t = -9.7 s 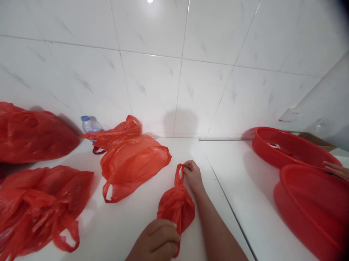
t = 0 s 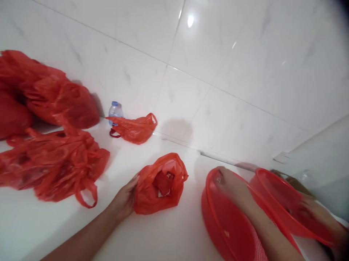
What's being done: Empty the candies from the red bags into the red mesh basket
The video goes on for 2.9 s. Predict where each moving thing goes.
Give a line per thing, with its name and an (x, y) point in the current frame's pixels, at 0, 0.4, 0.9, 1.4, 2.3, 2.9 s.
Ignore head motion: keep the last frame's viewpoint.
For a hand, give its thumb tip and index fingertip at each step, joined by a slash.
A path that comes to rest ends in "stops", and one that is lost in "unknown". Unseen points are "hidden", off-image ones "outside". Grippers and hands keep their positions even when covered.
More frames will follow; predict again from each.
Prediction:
red plastic bag: (160, 186) (156, 185) (158, 183) (159, 184) (158, 184) (165, 195)
handful of wrapped candies: hidden (171, 178) (154, 187) (154, 187) hidden hidden
left hand: (144, 177)/(149, 168) (140, 175)/(146, 169) (140, 175)/(145, 166) (141, 176)/(146, 167) (140, 174)/(146, 167) (119, 139)/(129, 121)

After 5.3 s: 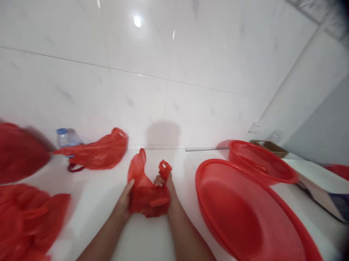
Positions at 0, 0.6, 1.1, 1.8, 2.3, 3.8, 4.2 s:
red plastic bag: (148, 192) (146, 204) (147, 206) (146, 206) (146, 207) (149, 211) (132, 240)
left hand: (138, 180)/(144, 179) (135, 181)/(136, 191) (146, 182)/(150, 183) (137, 180)/(144, 176) (136, 181)/(136, 182) (160, 224)/(147, 190) (119, 243)/(129, 231)
right hand: (164, 166)/(162, 179) (161, 167)/(152, 180) (145, 182)/(147, 190) (152, 174)/(145, 178) (143, 191)/(144, 178) (154, 179)/(154, 176) (155, 179)/(156, 175)

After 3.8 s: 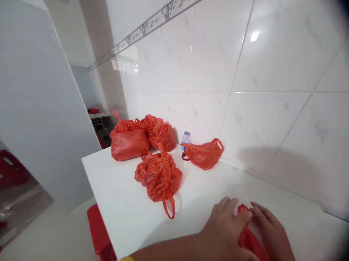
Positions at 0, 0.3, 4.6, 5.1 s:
red plastic bag: (251, 239) (226, 246) hidden hidden
empty red plastic bag: hidden hidden (158, 113) (177, 110)
left hand: outside/(251, 213) (214, 235)/(223, 235) (156, 107)/(155, 107) (170, 115)/(169, 109)

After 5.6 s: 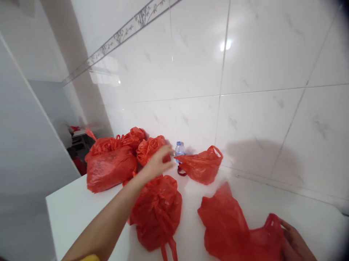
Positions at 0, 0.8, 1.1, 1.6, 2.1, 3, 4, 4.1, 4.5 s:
empty red plastic bag: (232, 227) (232, 227) (232, 227) (239, 248) outside outside hidden outside outside
full knotted red plastic bag: (151, 150) (154, 149) (150, 127) (254, 176) (251, 186) stops
left hand: (173, 166)/(174, 156) (147, 147)/(144, 145) (144, 135)/(140, 131) (233, 170)/(230, 157) outside/(283, 238) (239, 244)/(228, 230) outside outside outside/(247, 258)
right hand: (274, 229)/(271, 217) (266, 226)/(264, 215) (261, 229)/(267, 210) outside/(242, 253) outside unknown

